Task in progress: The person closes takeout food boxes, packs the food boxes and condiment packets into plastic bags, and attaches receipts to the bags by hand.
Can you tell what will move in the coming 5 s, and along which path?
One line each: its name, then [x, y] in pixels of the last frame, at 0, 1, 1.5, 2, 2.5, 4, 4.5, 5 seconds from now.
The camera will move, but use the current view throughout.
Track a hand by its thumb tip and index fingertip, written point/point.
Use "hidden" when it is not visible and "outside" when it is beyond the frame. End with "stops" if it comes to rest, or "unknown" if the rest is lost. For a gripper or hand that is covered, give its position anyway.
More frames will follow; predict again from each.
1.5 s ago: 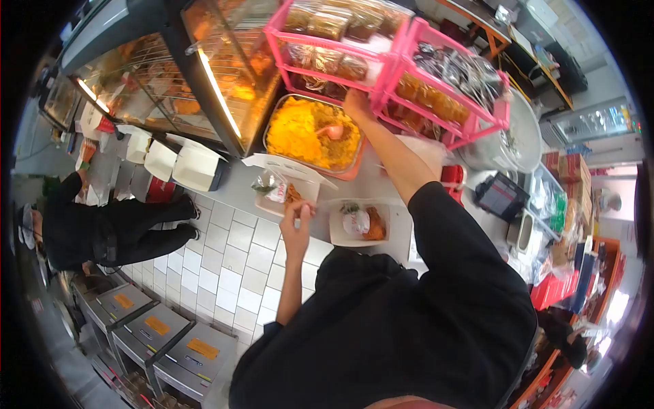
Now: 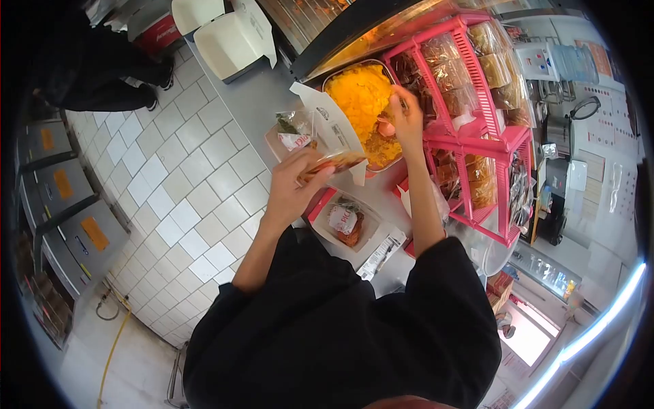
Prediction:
white and red takeout box: [345, 222] [345, 222] [350, 223] [331, 208] [331, 215] [342, 225] [343, 228] [355, 232]
brown sauce packet: [333, 165] [295, 164] [323, 145] stops
brown sauce packet: [393, 108] [417, 121] [382, 235] hidden hidden hidden hidden hidden
left hand: [330, 171]/[325, 163] [292, 175]/[288, 170] [372, 221]/[374, 204] [335, 218]/[333, 191] [337, 220]/[327, 202] [340, 248]/[365, 238] [344, 257]/[371, 246] [361, 256]/[378, 234]
right hand: [394, 100]/[395, 89] [426, 135]/[427, 137] [395, 254]/[405, 239] [364, 239]/[372, 227] [367, 243]/[368, 238] [362, 257]/[360, 253] [356, 261]/[359, 254] [426, 255]/[422, 253]

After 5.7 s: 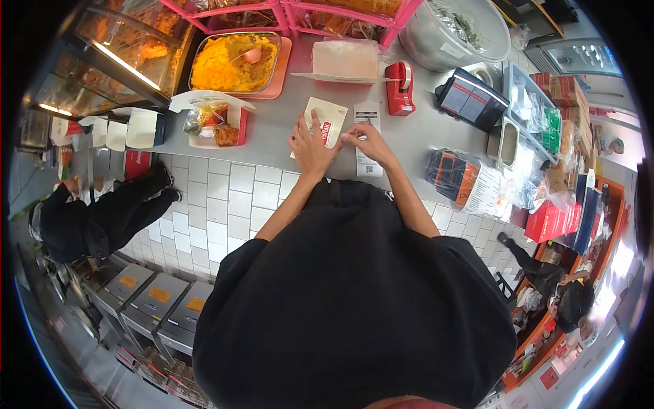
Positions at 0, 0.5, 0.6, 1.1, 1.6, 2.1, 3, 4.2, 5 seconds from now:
white and red takeout box: [216, 123] [216, 123] [216, 123] [214, 123] [222, 123] [245, 128] [245, 135] [247, 136] [254, 135]
left hand: [339, 140]/[314, 110] [333, 137]/[312, 112] [304, 130]/[288, 112] [176, 101]/[178, 102] [199, 130]/[183, 125] [202, 132]/[211, 137] [218, 168]/[219, 138] [235, 163]/[234, 130] [257, 156]/[234, 121]
right hand: [344, 137]/[348, 138] [345, 136]/[351, 132] [346, 131]/[351, 126] [220, 108]/[223, 98] [226, 129]/[234, 117] [246, 105]/[265, 104] [264, 151]/[235, 126] [266, 148]/[236, 130] [271, 147]/[253, 137]

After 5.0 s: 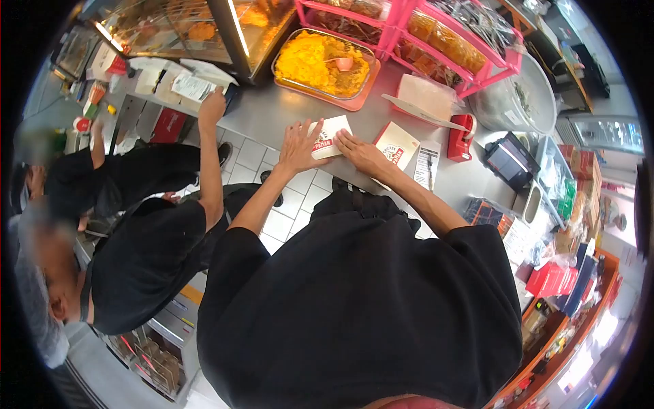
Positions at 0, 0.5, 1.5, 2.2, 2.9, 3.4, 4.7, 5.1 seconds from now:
white and red takeout box: [327, 138] [328, 134] [400, 148] [401, 149] [385, 141] stops
clear plastic carrier bag: hidden hidden hidden hidden hidden [537, 240] [490, 206] [461, 218]
left hand: [330, 159]/[321, 119] [340, 151]/[326, 120] [413, 169]/[412, 134] [413, 161]/[412, 134] [445, 217]/[458, 199] [429, 194]/[424, 170] [471, 207]/[472, 206] [451, 217]/[451, 210]
right hand: [346, 156]/[332, 140] [468, 147]/[464, 150] [415, 168]/[412, 169] [420, 174]/[428, 169] [543, 245]/[549, 241] [544, 239]/[545, 242] [511, 178]/[509, 173] [512, 176]/[513, 169]

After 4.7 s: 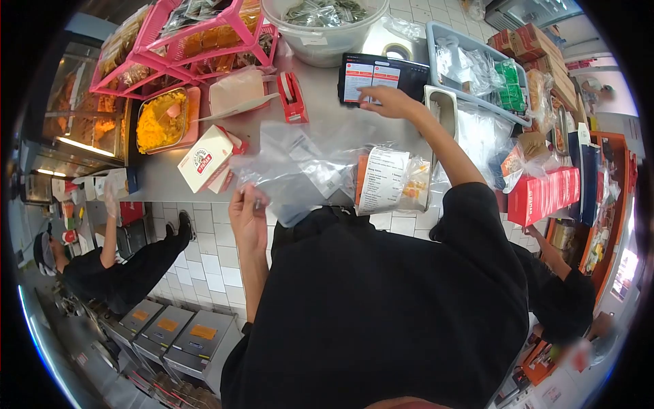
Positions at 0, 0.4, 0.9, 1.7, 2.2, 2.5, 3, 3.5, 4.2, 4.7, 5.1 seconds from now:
clear plastic carrier bag: [291, 167] [266, 199] [266, 200] [253, 182] [252, 198] [189, 185] [245, 250] [248, 207] [267, 184] [246, 196] [246, 196]
left hand: [247, 187]/[251, 185] [240, 207]/[241, 200] [239, 211]/[239, 206] [208, 211]/[215, 224] [250, 206]/[231, 190] [153, 235]/[146, 230] [211, 279]/[219, 273] [223, 201]/[238, 211] [262, 207]/[256, 168] [178, 188]/[167, 190] [181, 174]/[192, 178]
right hand: [364, 105]/[363, 100] [377, 99]/[375, 91] [375, 105]/[371, 95] [304, 166]/[313, 164] [257, 181]/[256, 168] [277, 156]/[269, 140] [297, 222]/[289, 221] [242, 221]/[245, 217] [291, 188]/[275, 162] [233, 139]/[246, 139] [203, 149]/[230, 144]

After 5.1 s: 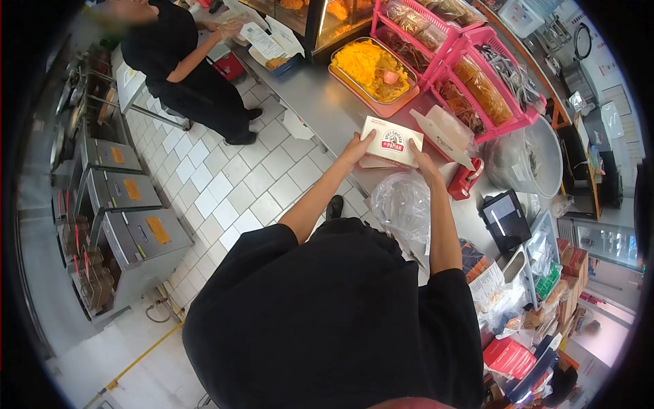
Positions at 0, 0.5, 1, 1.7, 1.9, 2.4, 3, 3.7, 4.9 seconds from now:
white and red takeout box: [380, 161] [364, 164] [364, 165] hidden hidden hidden hidden hidden [413, 180]
white and red takeout box: [392, 141] [372, 140] [369, 140] [369, 140] [368, 141] [368, 141] [371, 142] [391, 132] [416, 194]
clear plastic carrier bag: [403, 206] [403, 206] [403, 206] [403, 206] [403, 206] [403, 206] [403, 206] [403, 206] [432, 186]
left hand: [374, 130]/[357, 135] [354, 136]/[337, 127] [354, 141]/[339, 122] [357, 141]/[342, 124] [357, 141]/[341, 124] [357, 141]/[341, 124] [361, 142]/[346, 126] [380, 130]/[378, 120] [399, 164]/[392, 159]
right hand: [410, 140]/[410, 153] [392, 138]/[389, 146] [392, 135]/[389, 143] [393, 136]/[391, 140] [394, 136]/[392, 140] [393, 137]/[391, 141] [395, 138]/[392, 142] [416, 132]/[415, 136] [449, 209]/[455, 197]

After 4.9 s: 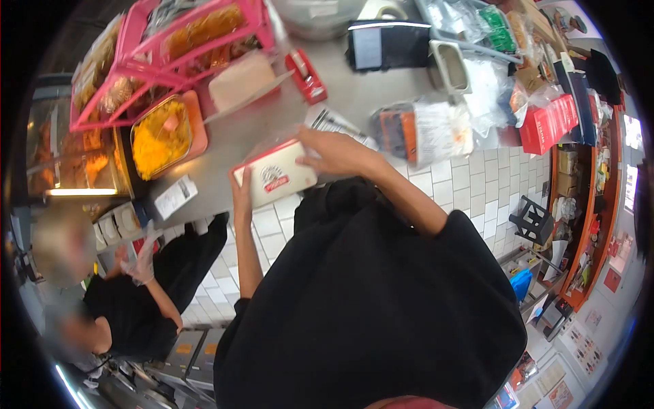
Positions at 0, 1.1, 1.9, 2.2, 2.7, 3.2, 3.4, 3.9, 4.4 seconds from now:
white and red takeout box: [270, 156] [302, 157] stops
white and red takeout box: [276, 175] [289, 162] [303, 151] [301, 151] [298, 157] [297, 158] [295, 159] [279, 168] [264, 174]
clear plastic carrier bag: [281, 143] [301, 142] stops
thin translucent plastic bag: hidden [455, 15] [457, 16] [459, 14] [464, 13] [480, 22] [478, 18] [471, 63] hidden
left hand: [245, 169]/[242, 166] [261, 159]/[241, 153] [337, 126]/[325, 116] [336, 129]/[325, 120] [329, 134]/[318, 125] [322, 137]/[313, 128] [318, 139]/[310, 129] [296, 188]/[285, 138] [287, 192]/[266, 146]
right hand: [298, 160]/[294, 135] [467, 11]/[469, 11] [468, 11]/[471, 18] [474, 8]/[479, 13] [494, 2]/[487, 10] [491, 17]/[497, 10] [493, 18]/[501, 8] [479, 73]/[481, 57] [303, 152]/[306, 161]

